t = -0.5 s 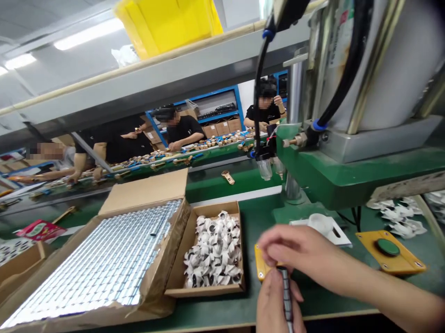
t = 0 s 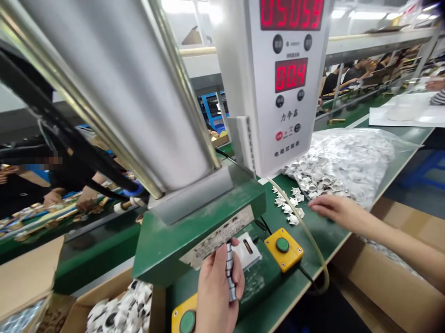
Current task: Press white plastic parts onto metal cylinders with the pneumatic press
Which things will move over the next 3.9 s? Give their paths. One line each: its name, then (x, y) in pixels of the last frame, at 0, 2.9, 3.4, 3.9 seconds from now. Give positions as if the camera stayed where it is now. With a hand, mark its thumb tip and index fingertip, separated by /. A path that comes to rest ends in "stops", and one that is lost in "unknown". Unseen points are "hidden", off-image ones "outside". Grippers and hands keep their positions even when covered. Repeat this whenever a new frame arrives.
right hand: (315, 205)/(309, 207) (214, 245)/(222, 256) (295, 183)/(290, 183) (283, 189)/(283, 191)

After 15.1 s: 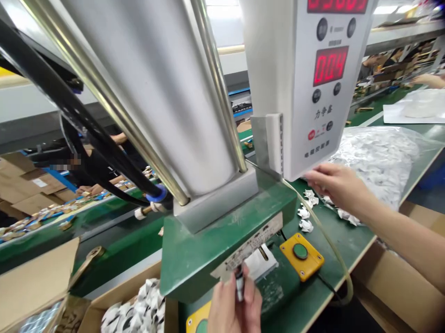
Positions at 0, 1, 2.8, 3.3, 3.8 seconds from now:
right hand: (300, 179)/(295, 186) (252, 265)/(246, 267) (234, 249)/(242, 259) (310, 199)/(307, 203) (296, 194)/(297, 188)

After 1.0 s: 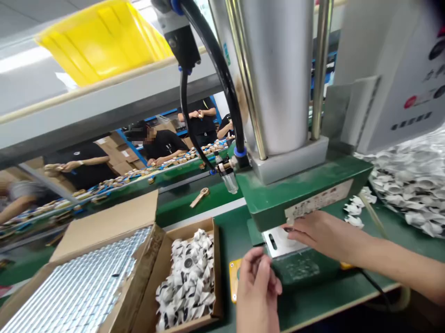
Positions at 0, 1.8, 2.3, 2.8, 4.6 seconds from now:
right hand: (290, 233)/(284, 234) (279, 213)/(284, 224) (370, 187)/(363, 191) (344, 185)/(347, 179) (349, 253)/(331, 236)

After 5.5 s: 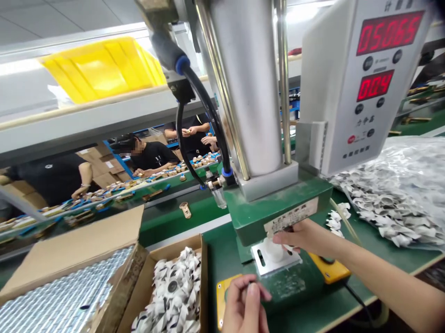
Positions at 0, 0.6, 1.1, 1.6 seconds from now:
white plastic part: (275, 246) (198, 266) hidden hidden
right hand: (272, 237)/(277, 240) (176, 276)/(181, 272) outside (354, 203)/(338, 202)

